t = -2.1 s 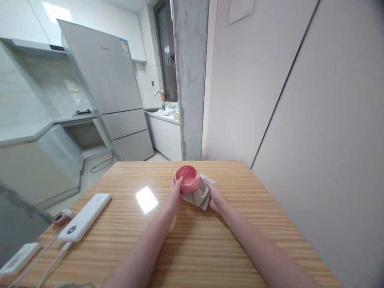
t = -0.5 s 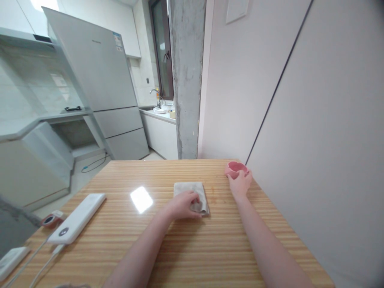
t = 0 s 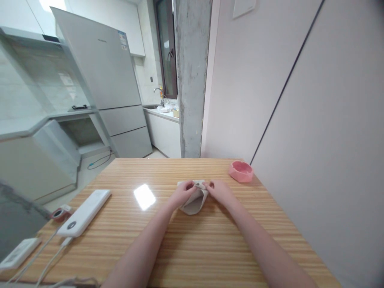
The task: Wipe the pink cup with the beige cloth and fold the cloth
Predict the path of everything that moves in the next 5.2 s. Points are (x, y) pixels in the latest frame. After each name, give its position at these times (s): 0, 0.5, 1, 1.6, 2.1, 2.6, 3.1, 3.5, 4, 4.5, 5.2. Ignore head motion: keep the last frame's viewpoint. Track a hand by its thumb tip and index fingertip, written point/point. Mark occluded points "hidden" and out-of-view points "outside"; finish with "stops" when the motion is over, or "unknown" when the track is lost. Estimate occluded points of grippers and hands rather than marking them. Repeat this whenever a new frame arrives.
beige cloth: (193, 198) (193, 185) (196, 184) (192, 183) (190, 178) (190, 179) (189, 180) (188, 181) (179, 181) (187, 182) (192, 188)
left hand: (197, 189)/(195, 192) (171, 170)/(173, 172) (173, 179)/(174, 172) (168, 178)/(168, 172) (165, 177)/(165, 172) (166, 177)/(167, 172) (164, 178)/(164, 172) (169, 181)/(163, 183) (161, 172)/(159, 168) (187, 191)/(192, 189) (177, 173)/(180, 181)
right hand: (204, 183)/(209, 190) (215, 180)/(214, 175) (219, 178)/(217, 167) (213, 182)/(212, 174) (213, 181)/(212, 173) (215, 184)/(212, 176) (214, 185)/(212, 182) (205, 187)/(206, 178) (199, 193)/(197, 183) (198, 194)/(195, 184) (195, 190)/(198, 192)

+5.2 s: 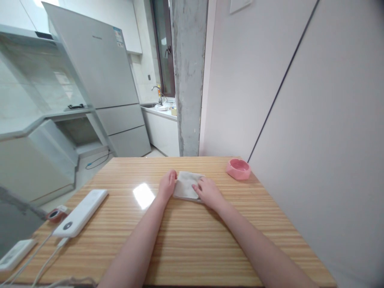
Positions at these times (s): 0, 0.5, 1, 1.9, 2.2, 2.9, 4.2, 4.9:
pink cup: (238, 169) (238, 169) (238, 169) (238, 169) (238, 169) (238, 169) (190, 171) (129, 170)
beige cloth: (188, 186) (250, 203) (253, 207) (262, 207) stops
left hand: (174, 172)/(177, 180) (180, 174)/(179, 183) (183, 179)/(181, 183) (189, 187)/(191, 189) (188, 188)/(191, 190) (188, 188)/(191, 189) (189, 184)/(191, 178) (136, 177)/(131, 173)
right hand: (192, 188)/(195, 190) (253, 201)/(251, 192) (263, 207)/(265, 207) (188, 185)/(185, 184) (188, 186)/(185, 184) (188, 185)/(185, 184) (194, 183)/(189, 178) (228, 187)/(226, 182)

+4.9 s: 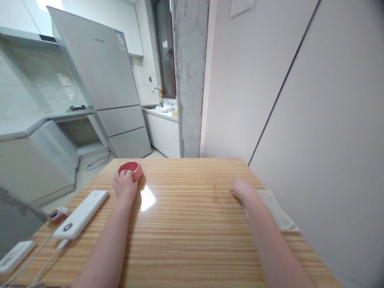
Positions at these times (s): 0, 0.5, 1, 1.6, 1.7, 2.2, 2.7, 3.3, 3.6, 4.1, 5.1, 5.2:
pink cup: (130, 170) (127, 175) (126, 176) (126, 176) (126, 176) (126, 176) (126, 176) (126, 176) (126, 176) (127, 174) (192, 177) (192, 178)
beige cloth: (270, 210) (260, 210) (251, 209) (129, 205) (119, 209) (111, 209) stops
left hand: (137, 178)/(133, 174) (134, 181)/(129, 177) (164, 177)/(163, 174) (118, 198)/(123, 179) (106, 200)/(110, 183) (195, 176)/(196, 181) (201, 187)/(204, 182) (202, 187)/(205, 183) (152, 166)/(146, 160) (138, 174)/(133, 175) (194, 187)/(192, 189) (194, 188)/(192, 189)

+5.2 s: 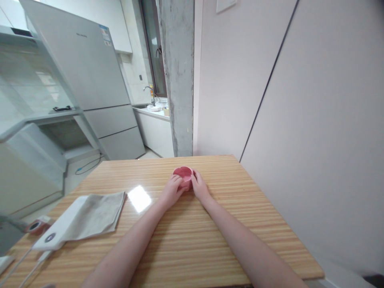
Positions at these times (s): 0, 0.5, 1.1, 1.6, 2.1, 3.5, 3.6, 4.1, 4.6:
beige cloth: (97, 216) (97, 216) (103, 213) (179, 193) (189, 175) (190, 176) (189, 178) (189, 176) (185, 182)
left hand: (186, 187)/(183, 188) (155, 179)/(157, 174) (96, 208)/(94, 211) (175, 170)/(177, 165) unknown
right hand: (192, 175)/(189, 169) (192, 175)/(189, 171) (192, 174)/(190, 170) (185, 178)/(185, 172) (184, 188)/(180, 183) (187, 187)/(182, 182) (186, 188)/(180, 181) (185, 185)/(182, 185) (186, 190)/(182, 188)

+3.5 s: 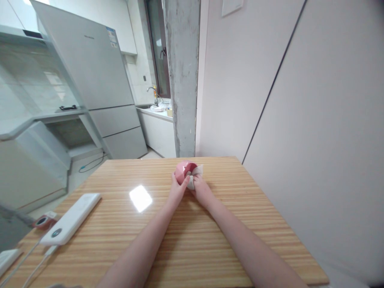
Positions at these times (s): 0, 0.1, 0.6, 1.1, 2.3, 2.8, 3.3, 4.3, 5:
beige cloth: (194, 177) (193, 179) (192, 177) (188, 182) stops
left hand: (188, 175)/(180, 171) (189, 176)/(179, 170) (186, 175)/(176, 168) (182, 175)/(176, 167) (179, 173)/(175, 168) (182, 174)/(178, 170) (184, 173)/(179, 170) (179, 172)/(173, 166) (182, 173)/(175, 167)

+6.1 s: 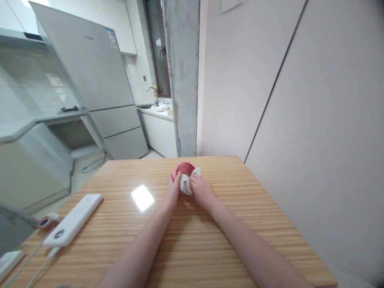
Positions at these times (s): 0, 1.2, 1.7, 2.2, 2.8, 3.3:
right hand: (187, 187)/(184, 186) (185, 187)/(184, 187) (187, 186)/(182, 183) (189, 186)/(185, 186) (191, 188)/(186, 180) (196, 186)/(187, 173)

